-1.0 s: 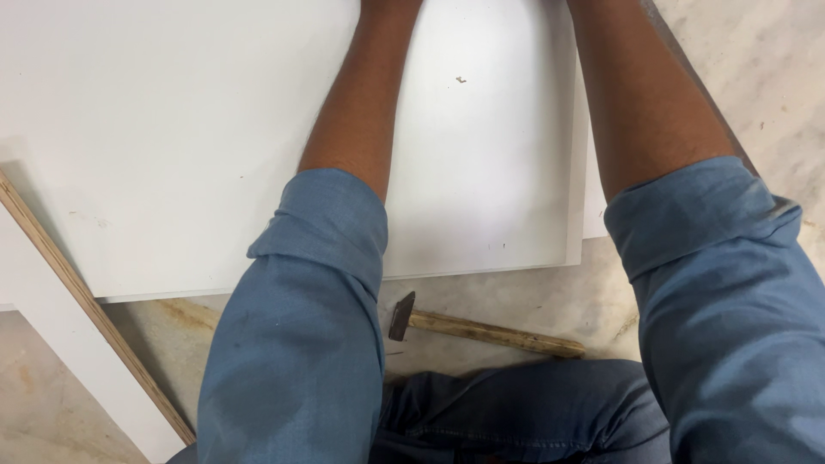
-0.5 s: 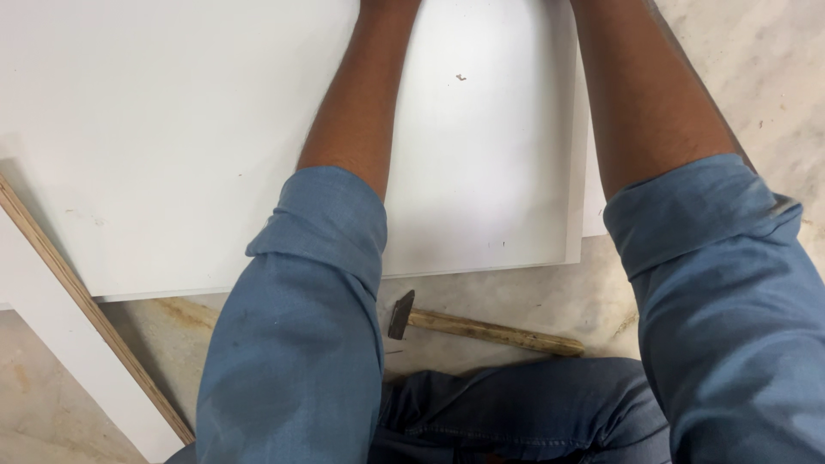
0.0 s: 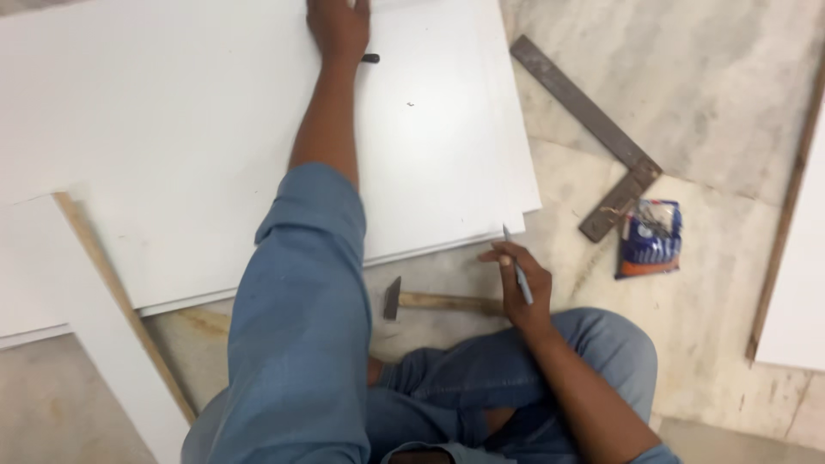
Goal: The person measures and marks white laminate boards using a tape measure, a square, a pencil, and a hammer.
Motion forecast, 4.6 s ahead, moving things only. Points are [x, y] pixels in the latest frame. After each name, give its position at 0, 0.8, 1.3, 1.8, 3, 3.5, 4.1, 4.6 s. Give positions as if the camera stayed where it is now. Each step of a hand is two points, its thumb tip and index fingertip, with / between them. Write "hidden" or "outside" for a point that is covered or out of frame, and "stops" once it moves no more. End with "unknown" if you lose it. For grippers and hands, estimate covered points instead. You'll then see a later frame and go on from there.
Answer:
narrow white laminate strip: [106, 329] [106, 329] [131, 325] [128, 313] [426, 81] [421, 99] [419, 98] [421, 87]
blue-grey pencil: [518, 268] [470, 287] [477, 312] [483, 295] [715, 282] outside [539, 195] outside
right hand: [502, 244]/[498, 234] [456, 301]/[458, 284] [458, 319]/[460, 301] [466, 298]/[468, 278] [566, 241]/[718, 264] [661, 248]/outside [482, 254]/[545, 161] [719, 263]/outside

